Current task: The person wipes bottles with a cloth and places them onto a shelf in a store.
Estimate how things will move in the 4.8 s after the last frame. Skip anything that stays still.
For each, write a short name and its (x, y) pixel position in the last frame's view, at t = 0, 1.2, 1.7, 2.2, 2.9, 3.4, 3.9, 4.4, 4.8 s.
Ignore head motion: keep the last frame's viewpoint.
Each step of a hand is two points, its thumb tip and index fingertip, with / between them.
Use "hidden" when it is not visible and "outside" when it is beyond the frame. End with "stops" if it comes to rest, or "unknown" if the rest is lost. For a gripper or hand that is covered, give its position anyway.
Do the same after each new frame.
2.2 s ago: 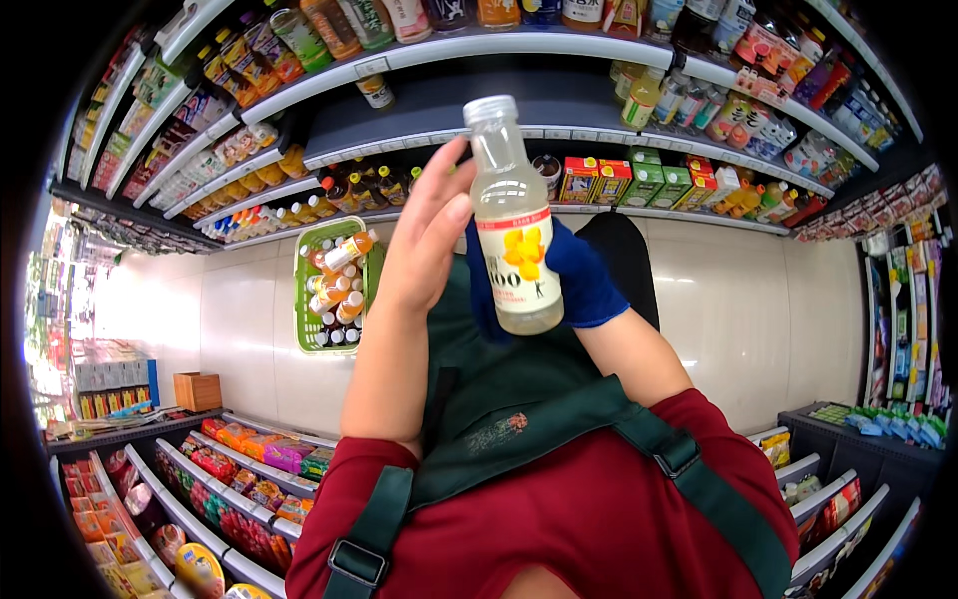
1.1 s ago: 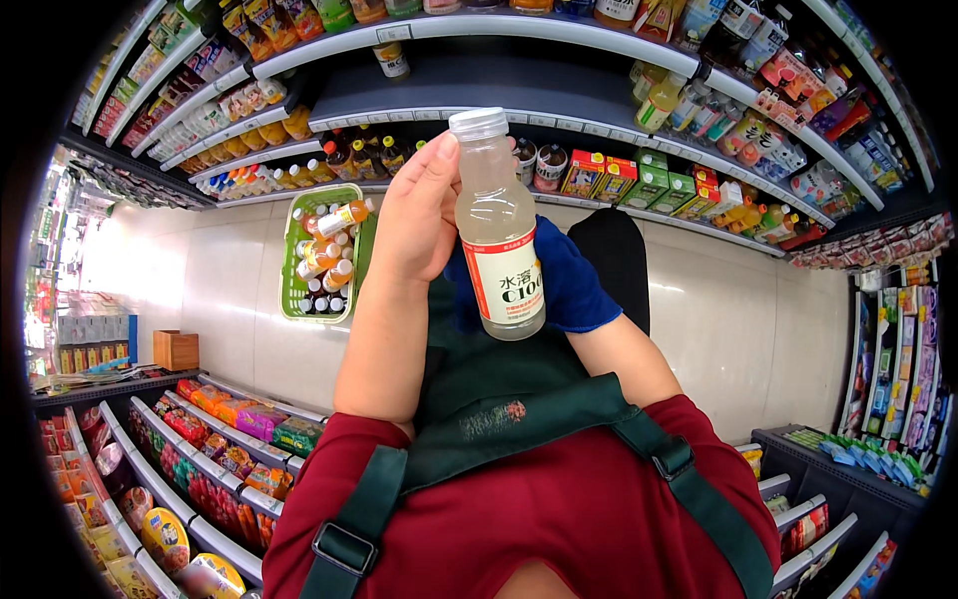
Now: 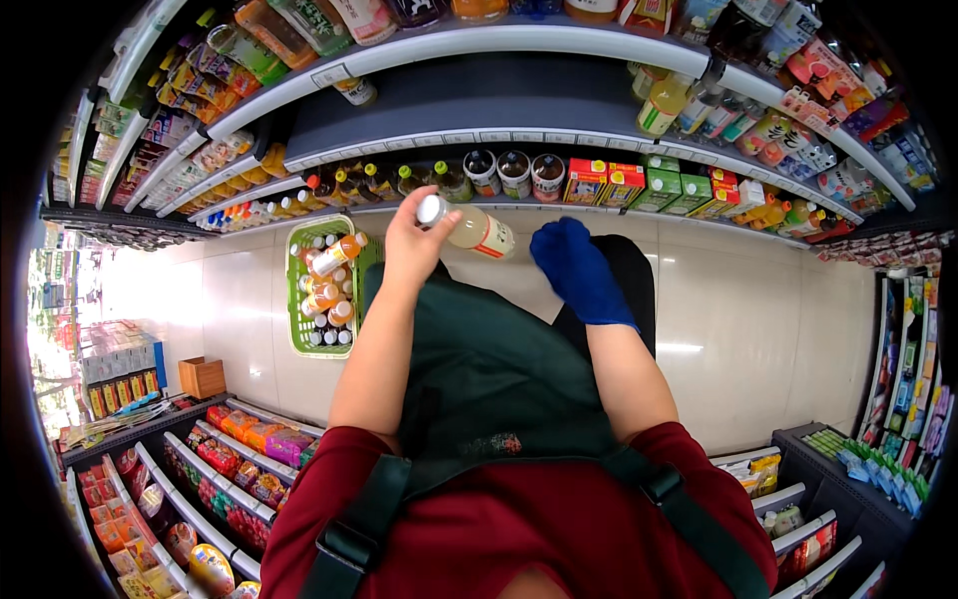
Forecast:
blue cleaning cloth: (581, 271) (491, 410) (512, 398) (512, 408) (505, 410) stops
pale C100 lemon drink bottle: (470, 228) (405, 340) (375, 324) (368, 352) (368, 355) (373, 356) (379, 348) (386, 332) (388, 331)
left hand: (453, 218)/(431, 193) (370, 300)/(381, 243) (435, 380)/(404, 287) (384, 409)/(405, 298) (395, 416)/(410, 316) (409, 414)/(420, 330) (409, 412)/(423, 309) (402, 384)/(425, 294) (402, 379)/(427, 290)
right hand: (548, 238)/(549, 237) (438, 379)/(427, 349) (448, 378)/(464, 332) (453, 385)/(468, 339) (450, 391)/(466, 346) stops

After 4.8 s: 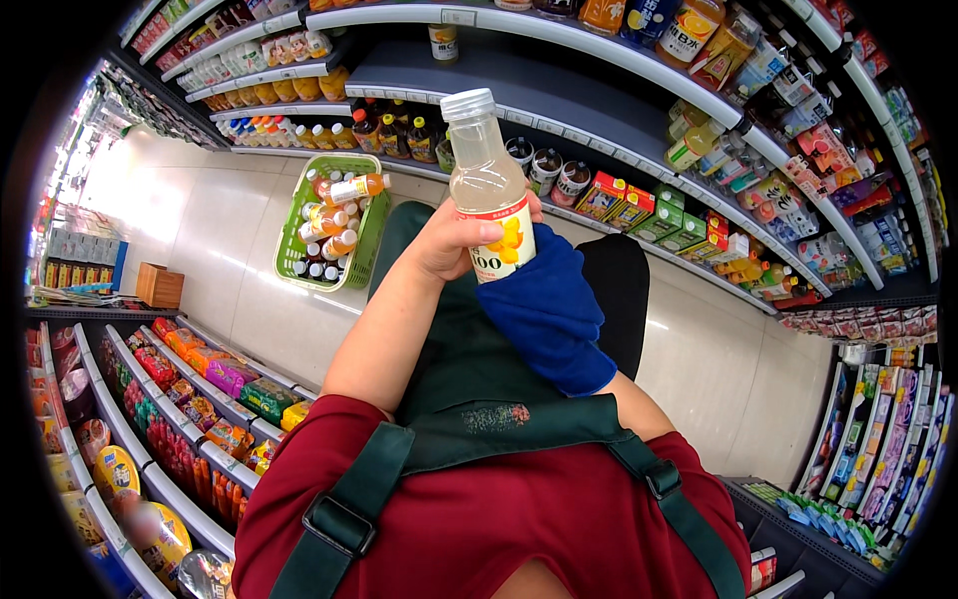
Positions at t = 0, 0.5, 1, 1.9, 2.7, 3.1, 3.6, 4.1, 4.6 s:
blue cleaning cloth: (548, 314) (547, 316) (547, 313) (517, 263) (577, 250) (603, 255) (647, 251) (673, 248) (688, 229)
pale C100 lemon drink bottle: (489, 193) (487, 194) (488, 193) (311, 242) hidden hidden hidden (326, 271) (326, 271)
yellow drink bottle with green label: (692, 145) (692, 145) (692, 145) (692, 145) (692, 145) (698, 141) (695, 155) (676, 226) (654, 239)
left hand: (498, 231)/(527, 179) (493, 234)/(526, 182) (494, 234)/(524, 186) (322, 241)/(309, 234) (518, 154)/(517, 144) (680, 165)/(668, 135) (649, 180)/(648, 144) (591, 283)/(602, 251) (551, 306)/(584, 286)
right hand: (503, 283)/(525, 252) (501, 284)/(525, 254) (492, 279)/(517, 249) (521, 216)/(484, 228) (572, 226)/(578, 217) (585, 230)/(583, 223) (631, 220)/(643, 210) (655, 209)/(649, 191) (671, 179)/(672, 168)

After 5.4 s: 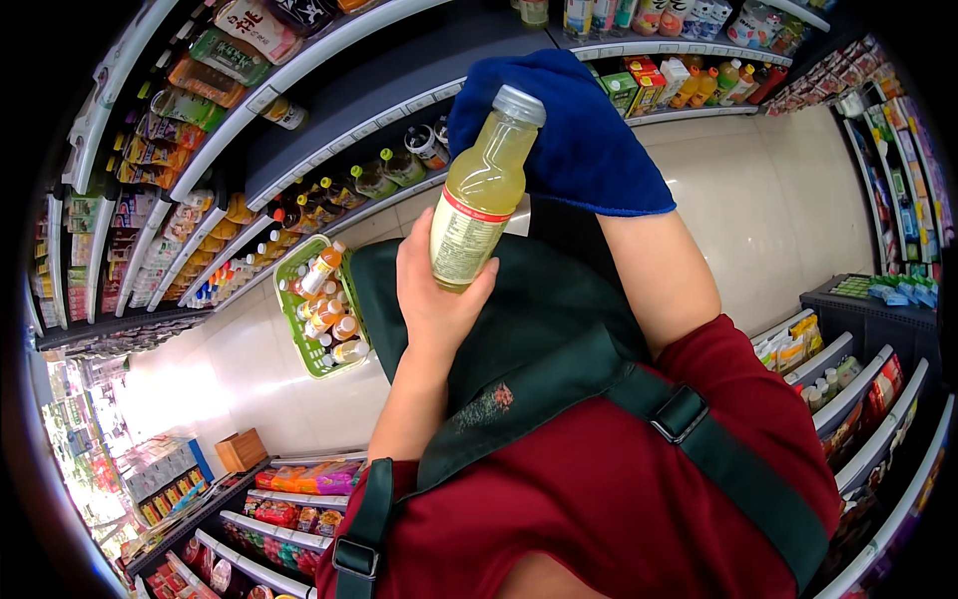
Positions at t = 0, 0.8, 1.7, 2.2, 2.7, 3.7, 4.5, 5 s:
blue cleaning cloth: (575, 132) (562, 138) (564, 145) (560, 151) (485, 243) (420, 257) (509, 137) (559, 100)
yellow drink bottle with green label: (482, 192) (493, 212) (498, 211) (497, 208) (401, 193) (294, 354) hidden hidden
left hand: (488, 264)/(433, 209) (494, 300)/(484, 229) (514, 289)/(471, 234) (515, 284)/(469, 233) (480, 270)/(441, 227) (298, 345)/(288, 355) (396, 127)/(390, 119) outside
right hand: (480, 137)/(476, 116) (476, 149)/(458, 108) (482, 149)/(464, 109) (477, 148)/(466, 128) (439, 251)/(430, 242) (399, 229)/(393, 247) (501, 112)/(488, 115) (555, 75)/(542, 76)

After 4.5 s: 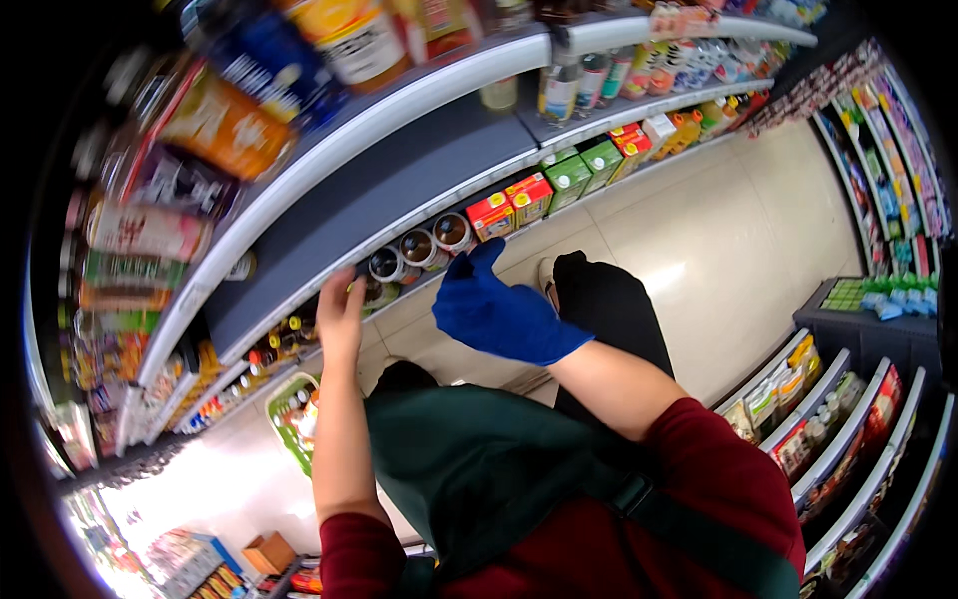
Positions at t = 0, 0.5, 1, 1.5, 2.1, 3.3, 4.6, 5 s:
blue cleaning cloth: (500, 311) (554, 254) (560, 257) (486, 143) (384, 228) (401, 187) (455, 298) (512, 367)
yellow drink bottle with green label: (498, 90) (498, 90) (438, 140) (410, 370) (419, 372) (416, 363) (375, 490) (406, 558)
yellow drink bottle with green label: hidden hidden (470, 101) (386, 278) (363, 295) (321, 355) outside hidden
left hand: (358, 286)/(347, 273) (460, 57)/(437, 52) (349, 125)/(351, 112) (370, 362)/(376, 324) (386, 367)/(391, 335) (392, 360)/(392, 327) (342, 505)/(324, 455) (363, 568)/(343, 520)
right hand: (484, 276)/(469, 284) (545, 214)/(528, 216) (561, 214)/(560, 212) (459, 121)/(462, 119) (393, 219)/(387, 198) (442, 182)/(401, 167) (397, 310)/(383, 295) (448, 379)/(458, 367)

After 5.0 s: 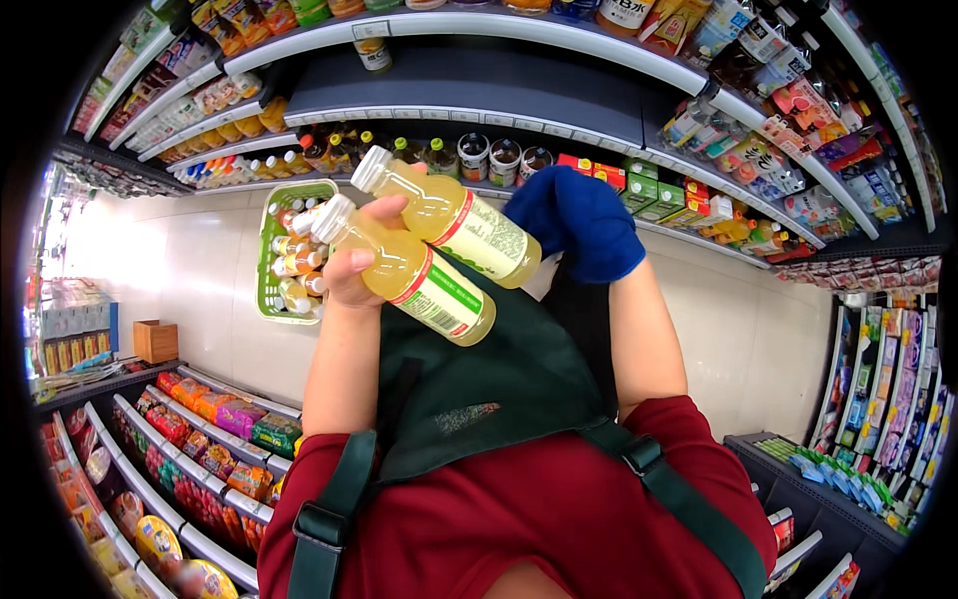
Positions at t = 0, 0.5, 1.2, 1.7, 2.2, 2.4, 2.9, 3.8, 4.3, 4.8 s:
blue cleaning cloth: (578, 220) (552, 277) (537, 289) (588, 200) (527, 234) (526, 230) (522, 231) stops
yellow drink bottle with green label: (409, 276) (439, 322) (472, 379) (524, 286) (618, 114) (634, 110) (643, 104) (659, 110) stops
yellow drink bottle with green label: (454, 220) (481, 266) (534, 364) (568, 266) (624, 83) (643, 93) (647, 90) hidden hidden (646, 98)
left hand: (356, 260)/(404, 191) (402, 304)/(461, 237) (481, 324)/(517, 284) (532, 244)/(559, 226) (621, 126)/(626, 103) (637, 106)/(632, 85) (655, 96)/(643, 75) (659, 91)/(650, 71) (662, 92)/(661, 76) (663, 67)/(664, 40)
right hand: (533, 193)/(538, 198) (469, 283)/(460, 228) (514, 284)/(501, 278) (578, 173)/(560, 158) (515, 240)/(512, 239) (508, 235)/(506, 232) (504, 233)/(509, 232) (501, 232)/(505, 230) (499, 231)/(500, 231) (495, 231)/(496, 228)

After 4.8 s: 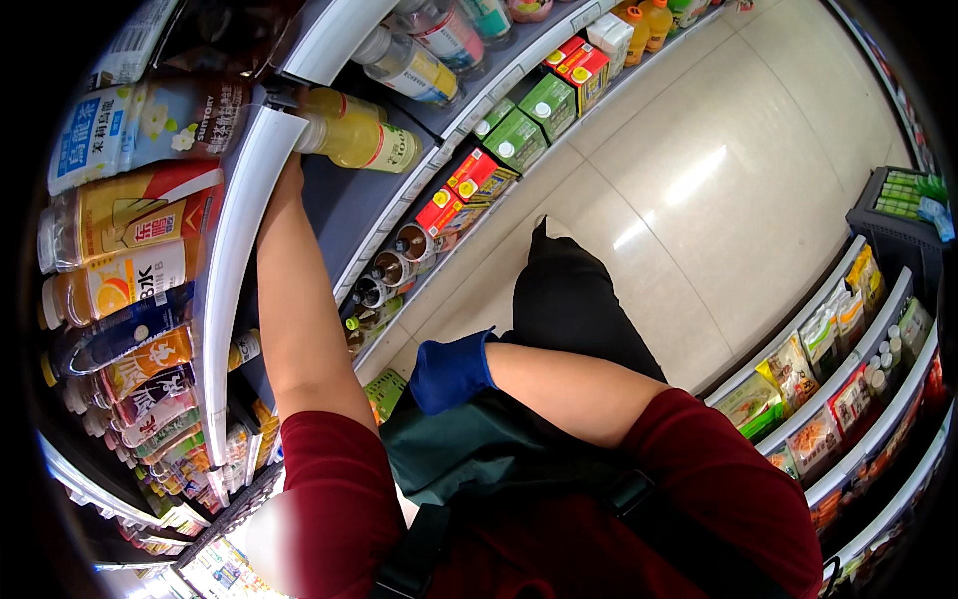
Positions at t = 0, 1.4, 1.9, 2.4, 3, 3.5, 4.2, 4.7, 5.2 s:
blue cleaning cloth: (451, 371) (453, 375) (466, 372) (474, 368) (470, 371) (407, 345) (401, 289) (313, 345) (275, 371)
juice bottle with white and yellow label: (245, 347) (245, 347) (245, 347) hidden hidden (332, 374) (435, 396) (453, 365) (447, 364)
left hand: (298, 94)/(255, 83) (302, 118)/(287, 113) (320, 144)/(342, 115) (335, 134)/(357, 115) (247, 351)/(250, 360) (326, 380)/(329, 352) (439, 409)/(438, 371) (460, 368)/(461, 345) (452, 367)/(459, 342)
right hand: (437, 406)/(436, 397) (438, 400)/(441, 395) (425, 405)/(422, 399) (421, 414)/(402, 399) (451, 392)/(456, 389) (395, 357)/(394, 348) (362, 286)/(361, 273) (271, 208)/(269, 197) (277, 382)/(273, 381)

